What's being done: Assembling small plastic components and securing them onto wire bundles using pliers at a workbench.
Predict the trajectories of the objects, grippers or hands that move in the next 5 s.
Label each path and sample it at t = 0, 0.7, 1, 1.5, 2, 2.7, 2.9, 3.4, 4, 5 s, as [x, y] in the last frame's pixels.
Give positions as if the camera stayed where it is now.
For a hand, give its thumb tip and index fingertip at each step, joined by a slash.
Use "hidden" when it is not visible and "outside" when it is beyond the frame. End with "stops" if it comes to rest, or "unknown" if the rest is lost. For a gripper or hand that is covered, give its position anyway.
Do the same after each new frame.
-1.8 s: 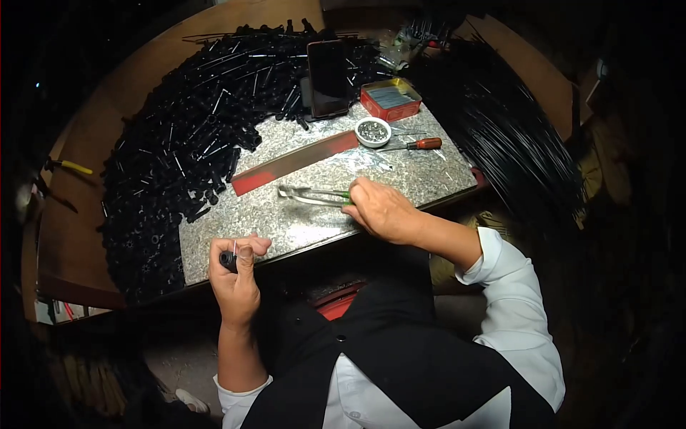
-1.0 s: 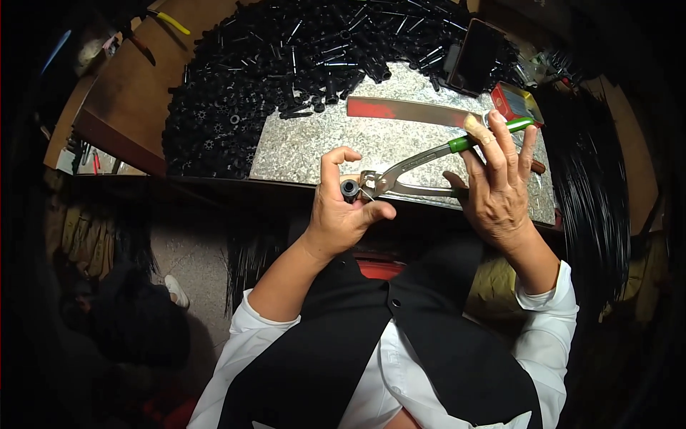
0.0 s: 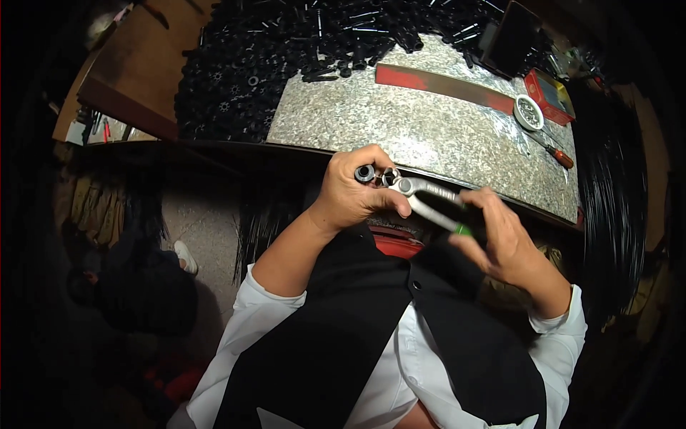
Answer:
green-handled pincer pliers: [434, 204] [439, 200] [431, 205] [489, 148] [514, 94] [520, 81] [501, 141] [454, 202] [438, 221] [475, 199]
umbrella rib assembly with black plastic hub: [364, 174] [378, 181] [372, 180] [373, 179] [377, 195] [382, 182] [393, 184] [398, 188] [399, 191] [415, 187]
left hand: [413, 216]/[391, 179] [418, 235]/[405, 177] [415, 229]/[403, 173] [420, 221]/[398, 150] [426, 247]/[395, 150] [433, 229]/[400, 139] [443, 231]/[408, 141] [445, 236]/[416, 147] [443, 214]/[419, 144] [453, 225]/[428, 140]
right hand: [460, 239]/[464, 202] [479, 228]/[454, 187] [446, 232]/[441, 207] [501, 162]/[503, 150] [526, 110]/[529, 103] [526, 105]/[527, 108] [468, 158]/[470, 154] [413, 224]/[421, 192] [415, 210]/[423, 195] [421, 205]/[432, 191]

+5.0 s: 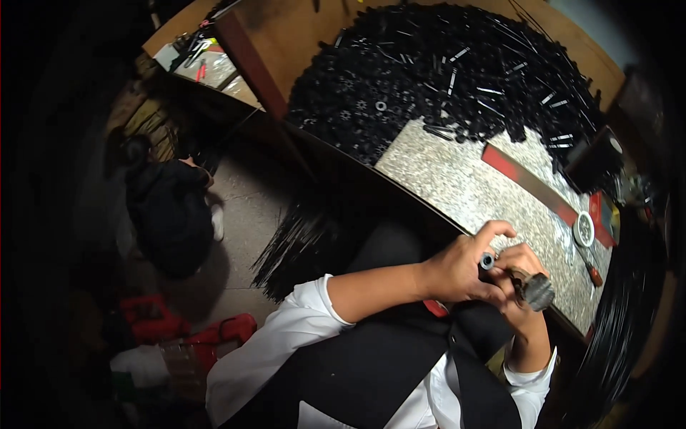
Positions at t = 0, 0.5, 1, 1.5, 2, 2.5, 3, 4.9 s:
green-handled pincer pliers: [527, 286] [522, 285] [525, 265] [504, 219] [496, 266] [496, 271] [502, 273] [561, 267]
umbrella rib assembly with black plastic hub: [487, 261] [485, 258] [477, 246] [455, 235] [446, 226] [456, 233] [462, 237] hidden
left hand: [503, 301]/[511, 227] [502, 307]/[506, 226] [500, 292]/[496, 215] [478, 291]/[478, 201] [475, 276]/[471, 197] [491, 279]/[478, 211] [493, 279]/[484, 215] [223, 75]/[271, 62]
right hand: [485, 277]/[499, 268] [486, 274]/[496, 268] [482, 266]/[488, 256] [471, 248]/[478, 240] [521, 294]/[522, 248] [508, 290]/[517, 248] [518, 286]/[528, 247] [608, 306]/[612, 306]

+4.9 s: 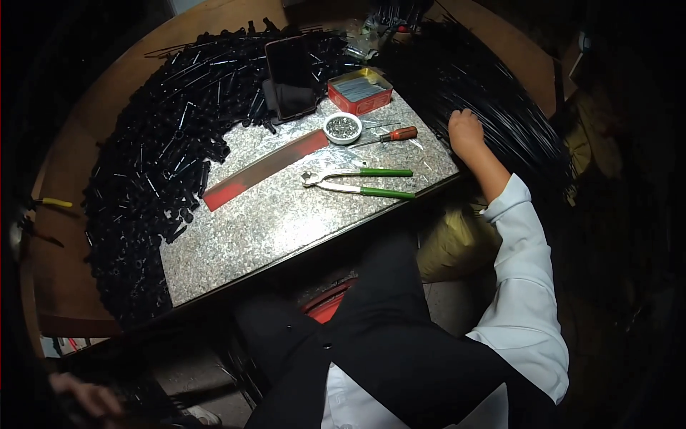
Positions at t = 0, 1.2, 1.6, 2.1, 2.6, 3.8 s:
bundle of black umbrella ribs: hidden [465, 73] [398, 31] [221, 158] [207, 198] [266, 211]
left hand: [72, 387]/[71, 358] [289, 319]/[277, 292] [285, 273]/[266, 236] [259, 192]/[187, 153] [180, 174]/[181, 165] [302, 269]/[287, 224]
right hand: [453, 125]/[456, 120] [470, 81]/[482, 83] [399, 35]/[412, 47] [225, 194]/[237, 179] [295, 266]/[301, 266] [350, 246]/[338, 238]

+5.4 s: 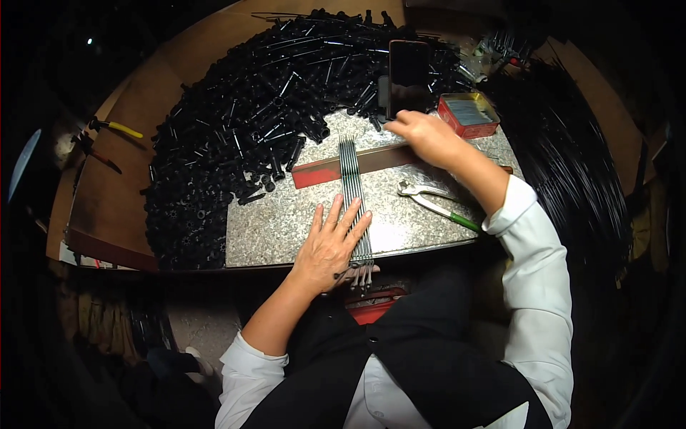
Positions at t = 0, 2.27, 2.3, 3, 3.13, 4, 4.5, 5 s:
right hand: [409, 133]/[393, 124] [390, 142]/[372, 133] [390, 143]/[372, 134] [385, 143]/[370, 135] [385, 143]/[370, 135] [379, 143]/[369, 139] [385, 137]/[382, 133] [385, 136]/[383, 132]

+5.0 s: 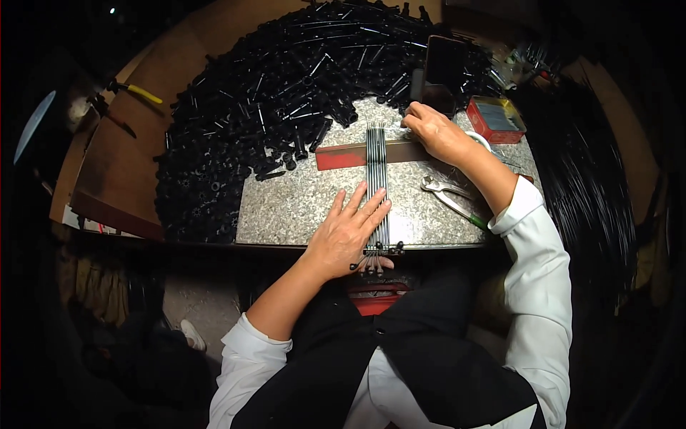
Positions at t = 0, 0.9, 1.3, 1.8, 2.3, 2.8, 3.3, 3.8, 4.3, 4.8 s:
left hand: [391, 264]/[387, 202] [389, 262]/[385, 197] [385, 258]/[394, 202] [373, 246]/[393, 202] [363, 232]/[390, 201] unknown
right hand: [412, 128]/[411, 124] [401, 133]/[388, 123] [500, 105]/[493, 103] [516, 113]/[511, 109] [424, 132]/[415, 129] [420, 132]/[411, 128] [420, 132]/[409, 128] [414, 131]/[404, 126] [410, 128]/[396, 121] [411, 128]/[395, 120]

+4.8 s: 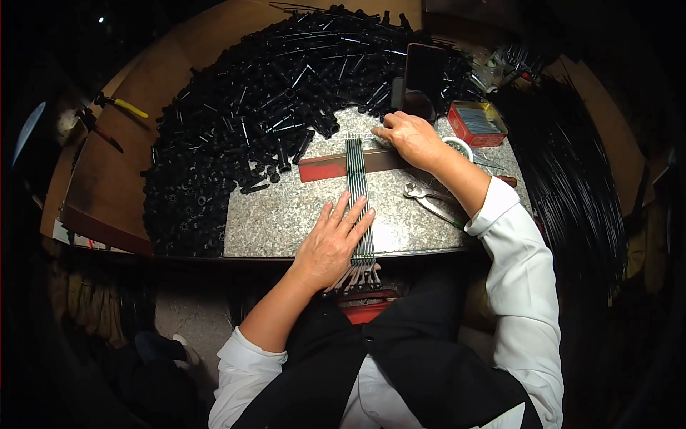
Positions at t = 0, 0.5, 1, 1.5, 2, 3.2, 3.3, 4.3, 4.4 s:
bundle of black umbrella ribs: [359, 203] [359, 203] [358, 205] [362, 209] [350, 209] [360, 243] [361, 241] [364, 237] hidden
left hand: [353, 240]/[372, 210] [349, 239]/[372, 210] [353, 251]/[372, 212] [369, 269]/[374, 213] [386, 293]/[389, 215] [390, 248]/[388, 237] [393, 247]/[389, 235] [386, 244]/[389, 226] unknown
right hand: [392, 137]/[376, 129] [386, 136]/[371, 128] [438, 115]/[424, 104] [482, 121]/[482, 122] [488, 117]/[482, 106] [447, 243]/[424, 232] stops

